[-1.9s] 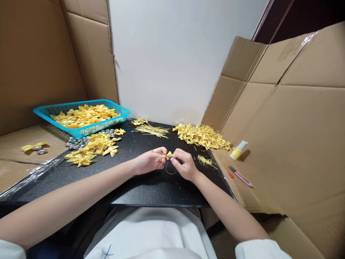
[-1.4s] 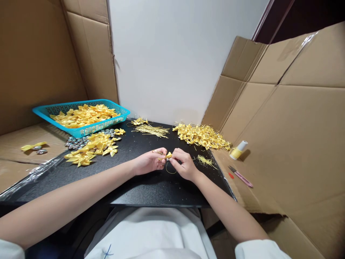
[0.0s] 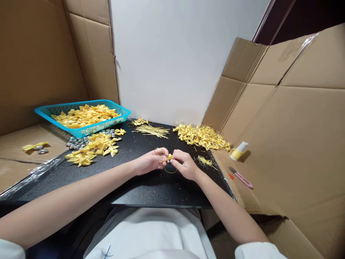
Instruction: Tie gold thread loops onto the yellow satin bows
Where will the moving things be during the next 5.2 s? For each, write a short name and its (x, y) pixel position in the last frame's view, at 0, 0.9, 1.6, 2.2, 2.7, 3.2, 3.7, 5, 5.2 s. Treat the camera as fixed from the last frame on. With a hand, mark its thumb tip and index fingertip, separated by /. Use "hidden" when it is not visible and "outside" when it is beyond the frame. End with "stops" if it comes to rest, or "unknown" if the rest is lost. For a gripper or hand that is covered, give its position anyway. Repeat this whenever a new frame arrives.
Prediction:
left hand: (167, 160)/(166, 157) (167, 160)/(166, 156) (167, 162)/(166, 158) (167, 162)/(167, 157) (166, 156)/(165, 152) (167, 157)/(165, 153) (168, 157)/(170, 149) (168, 157)/(172, 149) (168, 158)/(171, 153)
right hand: (171, 160)/(175, 167) (170, 160)/(175, 167) (171, 160)/(176, 168) (171, 160)/(172, 168) (170, 159)/(168, 160) (171, 158)/(169, 160) stops

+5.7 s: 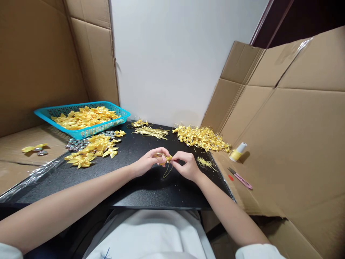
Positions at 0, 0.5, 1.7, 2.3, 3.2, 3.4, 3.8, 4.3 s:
yellow satin bow: (168, 158) (168, 158) (165, 149) (164, 154) (165, 159) stops
gold thread: (167, 171) (167, 171) (165, 169) (181, 149) (181, 181) (178, 176) stops
left hand: (167, 161)/(167, 158) (167, 161)/(167, 158) (165, 151)/(161, 150) (164, 156)/(161, 155) (164, 157)/(162, 159) (165, 158)/(163, 159) (163, 159)/(163, 160) (165, 162)/(164, 161)
right hand: (171, 162)/(170, 164) (170, 161)/(169, 164) (169, 160)/(169, 160) (210, 135)/(209, 137) (163, 166)/(166, 160) (170, 156)/(170, 159) (171, 156)/(171, 157) (169, 159)/(169, 160)

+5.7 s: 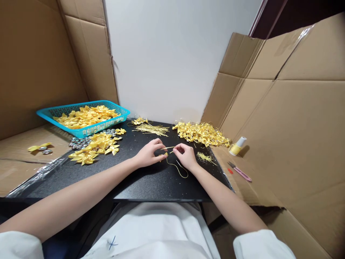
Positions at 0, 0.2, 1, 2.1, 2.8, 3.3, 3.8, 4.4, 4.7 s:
gold thread: (177, 168) (178, 169) (178, 168) (177, 169) (173, 165) hidden hidden (181, 175) (177, 170)
left hand: (167, 156)/(167, 154) (167, 153)/(164, 154) (168, 149)/(167, 148) (167, 151)/(168, 151) (162, 144)/(161, 145) (163, 158)/(159, 160) (164, 157)/(162, 160) (165, 161)/(163, 162) (166, 156)/(163, 159)
right hand: (174, 150)/(174, 152) (173, 151)/(172, 153) (170, 150)/(173, 150) (169, 151)/(169, 150) (165, 155)/(166, 154) (165, 158)/(167, 158) (166, 157)/(167, 158) (167, 154)/(167, 157) (168, 152)/(170, 155)

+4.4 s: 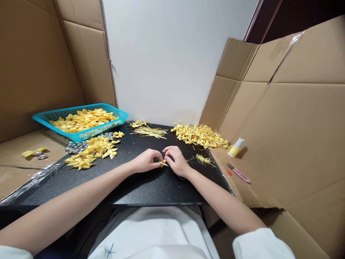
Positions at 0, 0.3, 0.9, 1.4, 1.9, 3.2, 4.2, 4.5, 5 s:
yellow satin bow: (163, 163) (166, 160) (164, 160) (164, 162) (165, 162) (166, 162) (166, 153) stops
gold thread: (180, 178) (176, 173) (175, 174) (175, 173) (174, 172) (174, 172) (176, 172) (176, 172) hidden
left hand: (164, 164)/(162, 165) (165, 158)/(162, 162) (166, 157)/(163, 160) (166, 159)/(164, 162) (165, 154)/(166, 154) (164, 161)/(165, 156) (169, 158)/(165, 157) (169, 156)/(165, 157) (167, 154)/(163, 157)

